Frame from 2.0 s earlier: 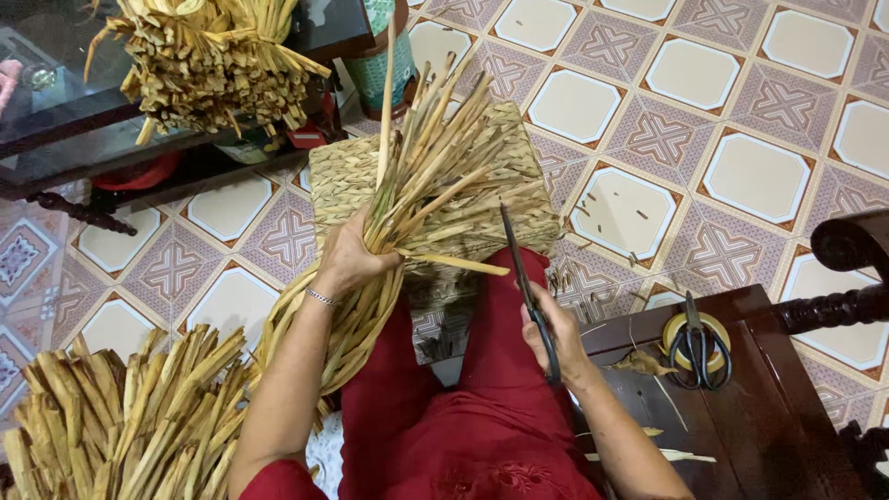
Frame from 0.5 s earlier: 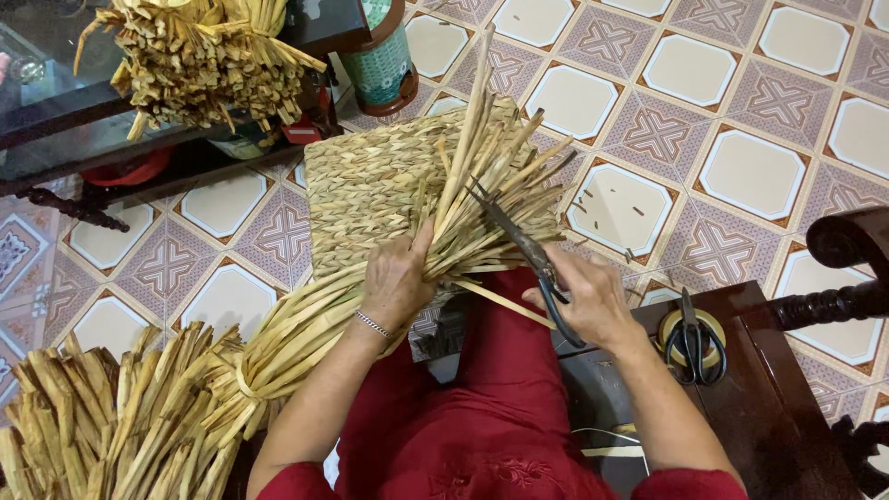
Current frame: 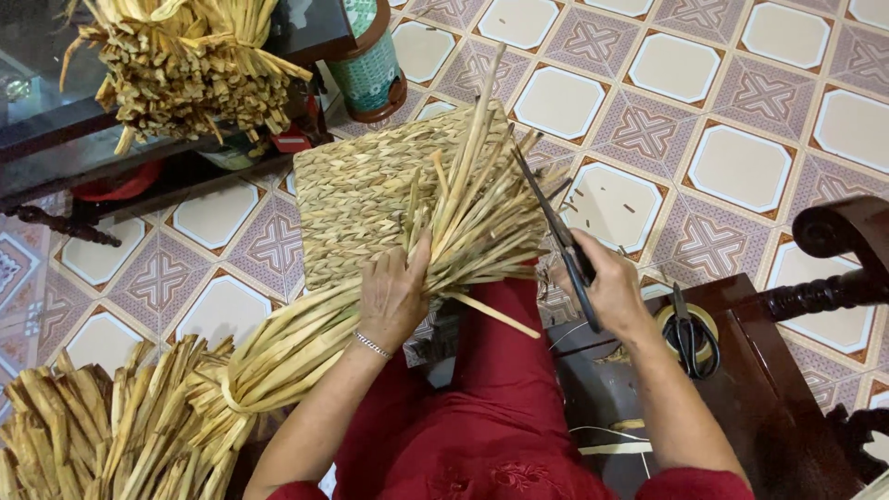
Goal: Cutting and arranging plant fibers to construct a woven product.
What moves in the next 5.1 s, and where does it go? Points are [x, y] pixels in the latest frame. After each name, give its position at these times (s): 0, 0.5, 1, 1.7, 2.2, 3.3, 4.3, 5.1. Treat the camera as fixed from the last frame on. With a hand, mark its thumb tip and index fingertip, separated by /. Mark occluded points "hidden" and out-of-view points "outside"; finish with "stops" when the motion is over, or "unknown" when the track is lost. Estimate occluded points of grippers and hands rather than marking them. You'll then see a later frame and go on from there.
tied bundle of pale dried stalks: [354, 306] [359, 313] [357, 316] [361, 321] [366, 321] [368, 333] [369, 339] [370, 341]
large black-handled scissors: [567, 244] [574, 235] [601, 237] [586, 246] [580, 241] [584, 284] [577, 308] [620, 309]
left hand: [417, 281]/[425, 229] [414, 292]/[436, 251] [423, 288]/[441, 250] [437, 288]/[457, 256] [444, 292]/[466, 259] [463, 310]/[482, 280] [485, 378]/[489, 306] [481, 378]/[484, 271]
right hand: [551, 271]/[568, 233] [560, 254]/[579, 218] [592, 257]/[593, 231] [583, 287]/[601, 238] [571, 279]/[585, 237] [576, 320]/[591, 275] [572, 337]/[585, 292] [611, 333]/[618, 296]

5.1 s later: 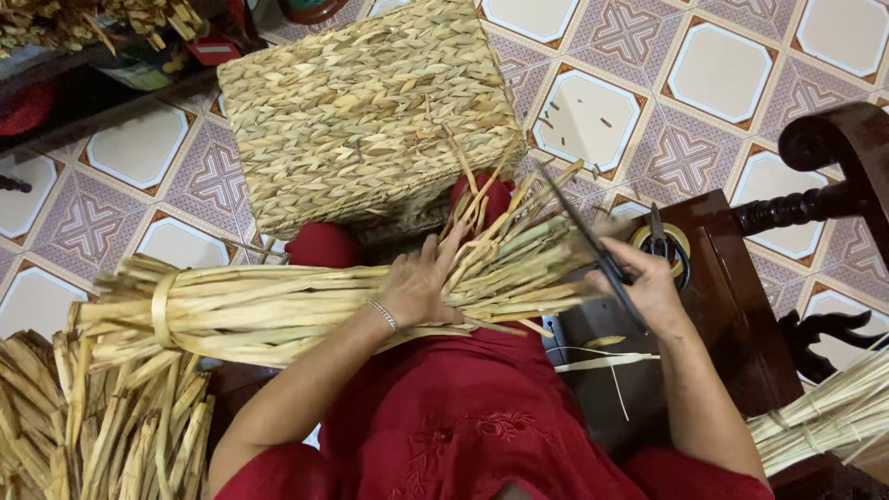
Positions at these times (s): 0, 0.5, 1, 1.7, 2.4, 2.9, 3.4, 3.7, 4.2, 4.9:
tied bundle of pale dried stalks: [340, 301] [325, 303] [322, 309] [315, 303] stops
large black-handled scissors: [600, 254] [605, 241] [541, 234] [544, 234] [534, 239] [536, 247] [533, 237] [529, 246] [527, 249] [526, 224]
left hand: [460, 331]/[459, 221] [414, 271]/[385, 199] [418, 274]/[394, 199] [408, 269]/[369, 205] [410, 267]/[370, 235] [399, 262]/[361, 221] [407, 266]/[367, 235] [406, 262]/[365, 226] [402, 266]/[361, 222] [403, 270]/[361, 230]
right hand: [591, 279]/[599, 240] [597, 276]/[610, 221] [536, 276]/[549, 212] [537, 256]/[539, 239] [527, 277]/[541, 219] [536, 284]/[542, 232] [526, 274]/[540, 219] [524, 283]/[532, 231] [524, 274]/[523, 259] [529, 242]/[512, 223]

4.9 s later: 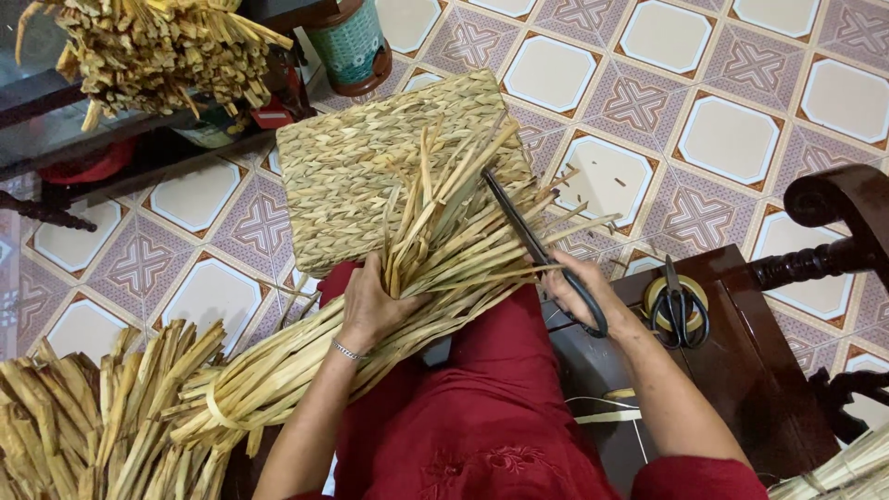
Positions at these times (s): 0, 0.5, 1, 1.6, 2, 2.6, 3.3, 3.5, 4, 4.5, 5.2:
tied bundle of pale dried stalks: [347, 324] [349, 325] [346, 327] [340, 334] [344, 332] [374, 320] [387, 319] [385, 311] [188, 221] outside [340, 281]
large black-handled scissors: [545, 258] [549, 269] [540, 255] [576, 267] [614, 264] [619, 331] [626, 338] [626, 340] [632, 338] [622, 333] [601, 337]
left hand: [427, 298]/[390, 259] [421, 296]/[386, 257] [425, 302]/[390, 261] [426, 295]/[403, 267] [433, 290]/[407, 258] [469, 361]/[426, 246] [465, 306]/[475, 270] [441, 287]/[451, 244] [208, 194]/[147, 139] outside [245, 309]/[262, 290]
right hand: [547, 275]/[531, 258] [548, 281]/[531, 269] [532, 268]/[527, 256] [571, 293]/[570, 252] [624, 279]/[596, 254] [604, 346]/[626, 338] [616, 358]/[637, 332] [619, 358]/[642, 335] [622, 360]/[647, 333] [616, 357]/[644, 340] [462, 262]/[433, 255]

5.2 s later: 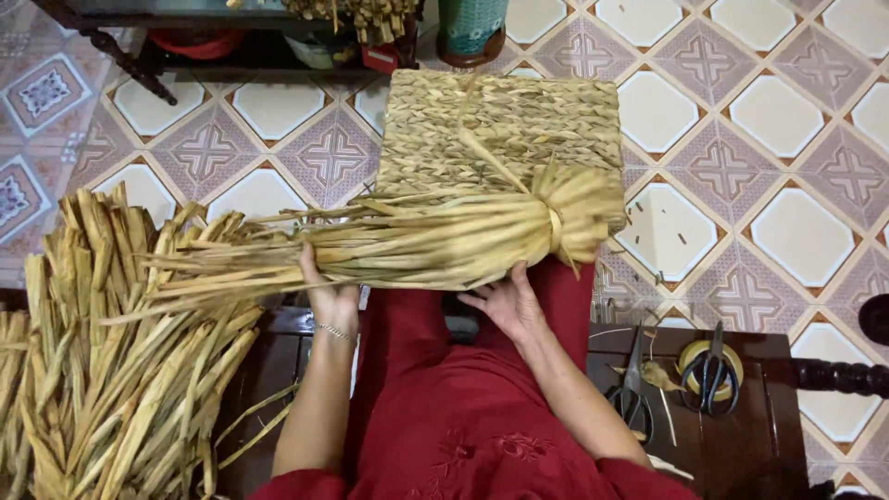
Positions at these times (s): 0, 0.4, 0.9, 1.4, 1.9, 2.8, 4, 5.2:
tied bundle of pale dried stalks: [396, 247] [421, 248] [424, 245] [430, 244] [419, 256] [384, 274] outside outside
large fanned bundle of yellow dried stalks: [118, 368] [118, 368] [118, 368] [118, 368] [118, 368] [118, 368] [118, 368] [171, 440]
left hand: [301, 245]/[317, 232] [337, 316]/[337, 321] [518, 168]/[506, 137] [455, 212]/[447, 198] [421, 344]/[374, 232] [399, 308]/[360, 242] outside [247, 383]/[202, 362]
right hand: [522, 265]/[488, 250] [512, 257]/[497, 240] [516, 261]/[487, 243] [504, 262]/[478, 238] [504, 235]/[483, 214] [462, 265]/[435, 208] [367, 284]/[363, 289] [352, 294]/[345, 294]

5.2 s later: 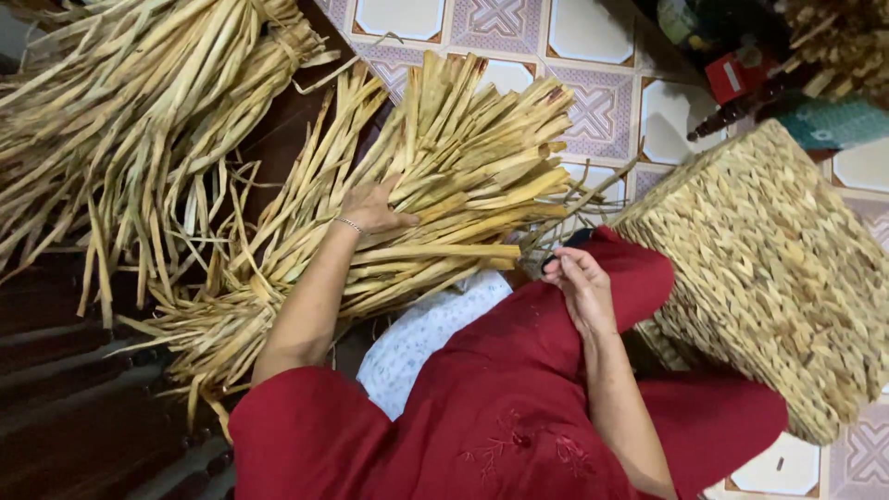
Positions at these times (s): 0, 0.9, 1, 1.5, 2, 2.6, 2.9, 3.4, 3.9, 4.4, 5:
large fanned bundle of yellow dried stalks: [368, 222] [390, 212] stops
small bunch of long yellow stalks: hidden [473, 234] [484, 224] [524, 247] [593, 327] [530, 300] [540, 312] [528, 300] [583, 314] [563, 321] [561, 318]
left hand: [418, 225]/[397, 172] [477, 239]/[474, 230] [490, 239]/[486, 233] [426, 237]/[419, 209] [428, 213]/[421, 203] [554, 253]/[554, 251] [489, 193]/[487, 187] [557, 247]/[556, 243] [507, 199]/[504, 195] [516, 203]/[515, 197] [527, 210]/[527, 204]
right hand: [568, 259]/[559, 251] [571, 255]/[563, 247] [550, 256]/[544, 245] [624, 236]/[595, 231] [757, 271]/[747, 278] [633, 251]/[608, 241] [662, 263]/[645, 260] [629, 251]/[603, 230] [751, 288]/[726, 286] [680, 275]/[660, 282] [643, 269]/[623, 259]

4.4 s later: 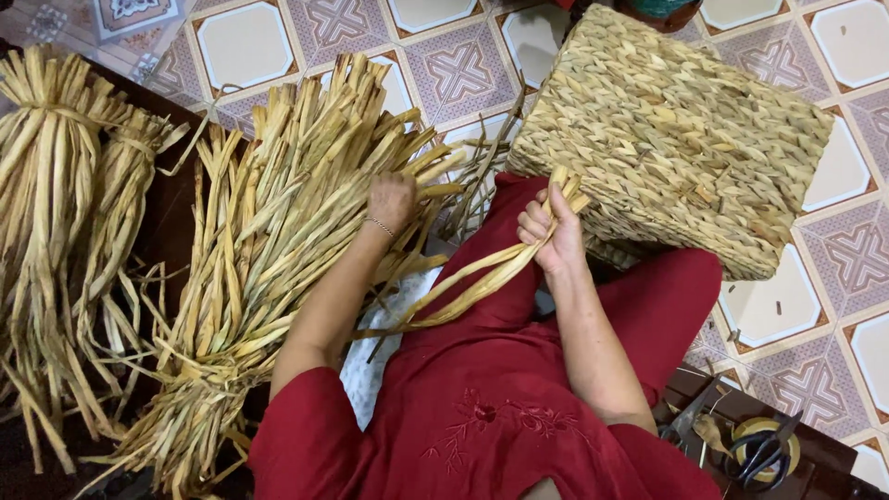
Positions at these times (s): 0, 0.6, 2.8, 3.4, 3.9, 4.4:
small bunch of long yellow stalks: [483, 275] [484, 273] [659, 255] [560, 225] [598, 239] [713, 201]
left hand: [410, 190]/[407, 186] [418, 192]/[417, 187] [417, 175]/[414, 169] [496, 249]/[502, 231] [479, 250]/[483, 233] [397, 267]/[387, 275]
right hand: [560, 185]/[545, 200] [529, 195]/[511, 195] [885, 163]/[865, 185] [650, 143]/[614, 131] [728, 155]/[708, 156] [877, 218]/[856, 223]

